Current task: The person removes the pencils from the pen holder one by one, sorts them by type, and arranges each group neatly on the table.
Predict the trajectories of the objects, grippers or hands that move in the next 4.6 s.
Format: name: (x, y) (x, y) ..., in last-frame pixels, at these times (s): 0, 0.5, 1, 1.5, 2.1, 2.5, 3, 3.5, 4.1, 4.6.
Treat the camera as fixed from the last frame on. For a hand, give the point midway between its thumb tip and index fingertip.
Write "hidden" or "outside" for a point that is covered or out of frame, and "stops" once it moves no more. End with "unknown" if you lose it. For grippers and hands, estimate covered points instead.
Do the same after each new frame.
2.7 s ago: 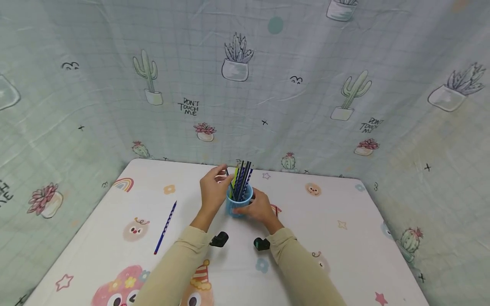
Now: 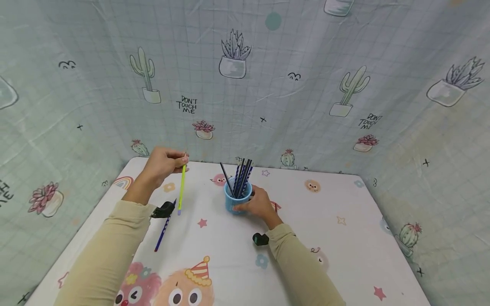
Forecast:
neon yellow-green pencil: (182, 185) (174, 198) (172, 205) (169, 211) (167, 217) (168, 220) (166, 222) stops
left hand: (186, 157) (179, 172) (179, 180) (177, 186) (175, 192) (176, 196) (174, 200) (173, 201) (172, 203) (175, 199)

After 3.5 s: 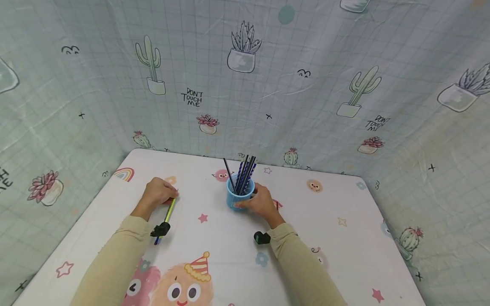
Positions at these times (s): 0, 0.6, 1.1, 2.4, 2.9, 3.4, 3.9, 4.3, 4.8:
dark pencil with white eraser: hidden hidden hidden hidden hidden (248, 176) (249, 171) (257, 160) (274, 157)
left hand: (175, 195) (174, 197) (177, 194) (240, 186) stops
right hand: (238, 195) (238, 195) (238, 196) (237, 196) (244, 188) (250, 163) (251, 156) (263, 142) (279, 134)

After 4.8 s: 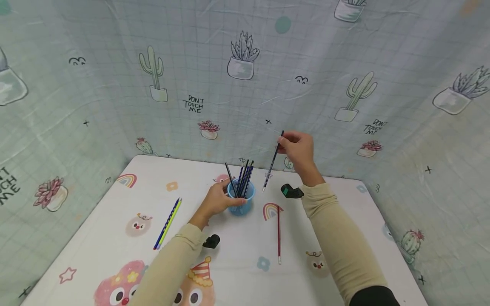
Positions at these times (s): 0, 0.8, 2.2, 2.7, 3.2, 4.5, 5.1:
dark pencil with white eraser: (273, 161) (288, 182) (289, 211) (288, 218) (287, 226) (280, 234) (278, 234)
right hand: (278, 138) (287, 158) (288, 186) (286, 192) (284, 200) (280, 212) (279, 211)

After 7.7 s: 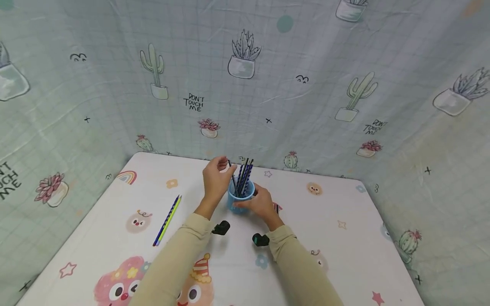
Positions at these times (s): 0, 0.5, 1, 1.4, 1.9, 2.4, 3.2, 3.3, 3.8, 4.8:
blue dotted pencil: hidden hidden (241, 181) (239, 173) (233, 168) (213, 176) (185, 198) (183, 201) (176, 209) (173, 223)
left hand: (230, 161) (240, 160) (242, 162) (239, 153) (228, 144) (210, 150) (188, 173) (188, 176) (184, 184) (182, 201)

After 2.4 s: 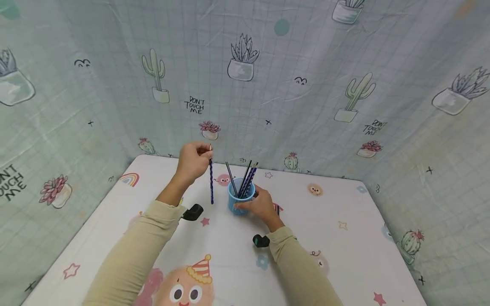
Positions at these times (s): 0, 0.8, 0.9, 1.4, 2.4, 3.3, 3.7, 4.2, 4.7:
blue dotted pencil: (211, 175) (184, 197) (183, 201) (176, 208) (173, 222) stops
left hand: (209, 151) (189, 174) (188, 176) (185, 184) (183, 201) (179, 204) (178, 204) (178, 199) (198, 192)

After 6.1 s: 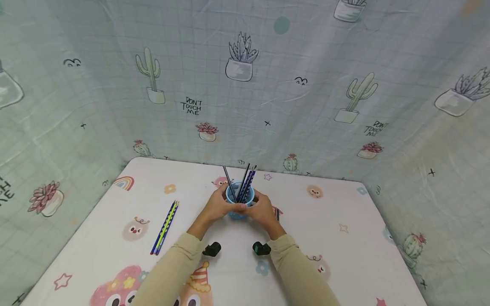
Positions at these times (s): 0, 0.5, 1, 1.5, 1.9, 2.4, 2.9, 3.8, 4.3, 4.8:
black pencil: hidden hidden hidden (247, 183) (247, 183) (247, 183) (246, 182) (247, 177) (258, 158) (279, 150)
right hand: (238, 200) (239, 199) (252, 190) (247, 178) (249, 174) (250, 174) (248, 173) (250, 163) (266, 142) (288, 130)

